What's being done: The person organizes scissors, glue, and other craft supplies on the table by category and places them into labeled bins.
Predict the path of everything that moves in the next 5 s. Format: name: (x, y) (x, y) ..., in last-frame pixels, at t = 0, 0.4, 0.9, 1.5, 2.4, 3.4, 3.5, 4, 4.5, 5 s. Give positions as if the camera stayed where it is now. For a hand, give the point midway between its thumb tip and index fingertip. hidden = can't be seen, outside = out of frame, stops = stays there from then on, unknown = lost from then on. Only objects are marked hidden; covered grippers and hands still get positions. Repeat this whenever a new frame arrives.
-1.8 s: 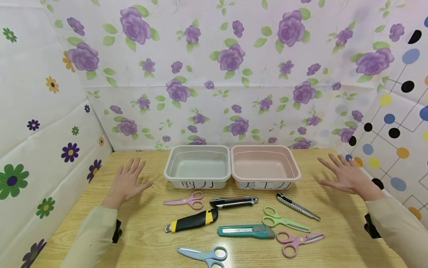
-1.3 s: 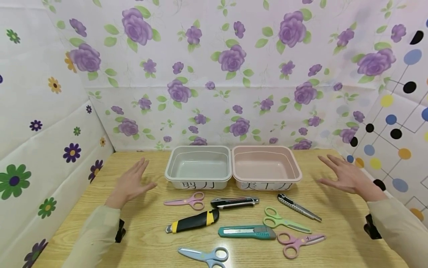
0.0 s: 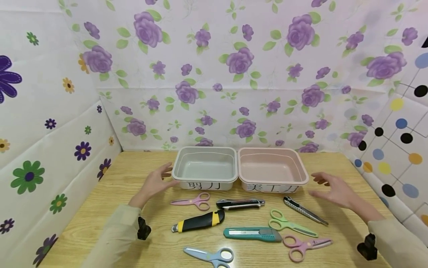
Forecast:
green scissors: (289, 224) (289, 224) (289, 224) (289, 224) (289, 224) (289, 220) (288, 219) (274, 208) (259, 184) (251, 173)
right hand: (305, 182) (304, 184) (297, 194) (290, 211) (289, 225) (289, 221) (288, 219) (276, 207) (262, 183) (253, 173)

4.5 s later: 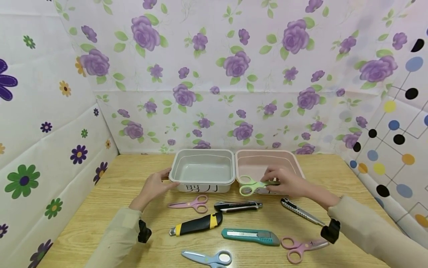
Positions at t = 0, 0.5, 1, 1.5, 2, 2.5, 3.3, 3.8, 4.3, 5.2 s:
green scissors: (257, 185) (248, 175) (240, 171) (232, 167) (225, 165) (219, 166) (206, 170) stops
right hand: (259, 185) (250, 175) (243, 172) (234, 167) (228, 165) (222, 166) (209, 170) stops

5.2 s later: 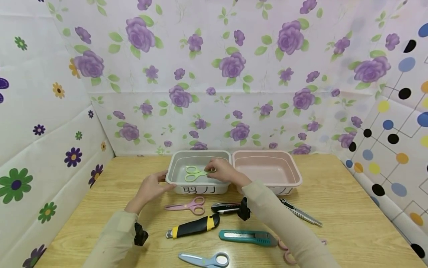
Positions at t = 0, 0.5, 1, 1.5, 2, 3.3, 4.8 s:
right hand: (203, 173) (204, 172) (210, 169) (223, 172) (243, 180) (292, 228) (302, 241)

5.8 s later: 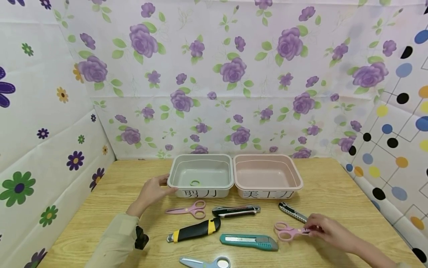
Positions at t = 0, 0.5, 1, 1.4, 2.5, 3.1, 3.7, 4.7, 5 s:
pink scissors with metal blades: (296, 232) (286, 212) (266, 188) (256, 181) (233, 171) (221, 171) (211, 173) (203, 176) (202, 176)
right hand: (300, 229) (290, 209) (274, 185) (263, 179) (240, 169) (229, 168) (218, 171) (209, 174) (207, 175)

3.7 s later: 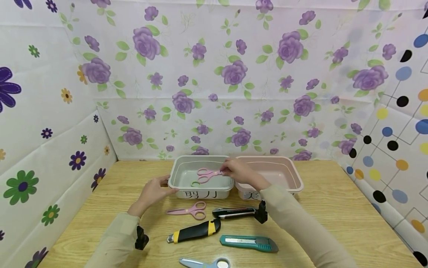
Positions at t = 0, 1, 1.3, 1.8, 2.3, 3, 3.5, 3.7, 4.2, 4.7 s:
pink scissors with metal blades: (211, 174) (204, 176) (202, 177) (195, 185) stops
right hand: (219, 172) (210, 175) (208, 176) (205, 175) (208, 176) (213, 195) (217, 221) (219, 227) (218, 246) (216, 257)

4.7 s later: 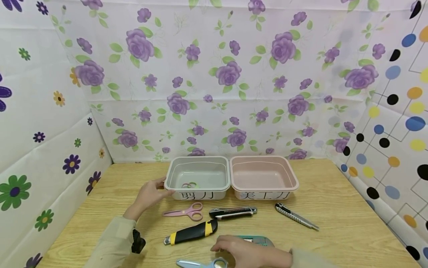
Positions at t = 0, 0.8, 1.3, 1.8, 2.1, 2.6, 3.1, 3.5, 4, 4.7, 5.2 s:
light blue scissors: (204, 266) (204, 266) (204, 266) (206, 266) (206, 265) (207, 260) (207, 241) (207, 221) (209, 206) (208, 185) (209, 173)
right hand: (213, 258) (211, 265) (211, 264) (212, 264) (213, 262) (216, 256) (216, 239) (216, 221) (216, 206) (215, 185) (214, 173)

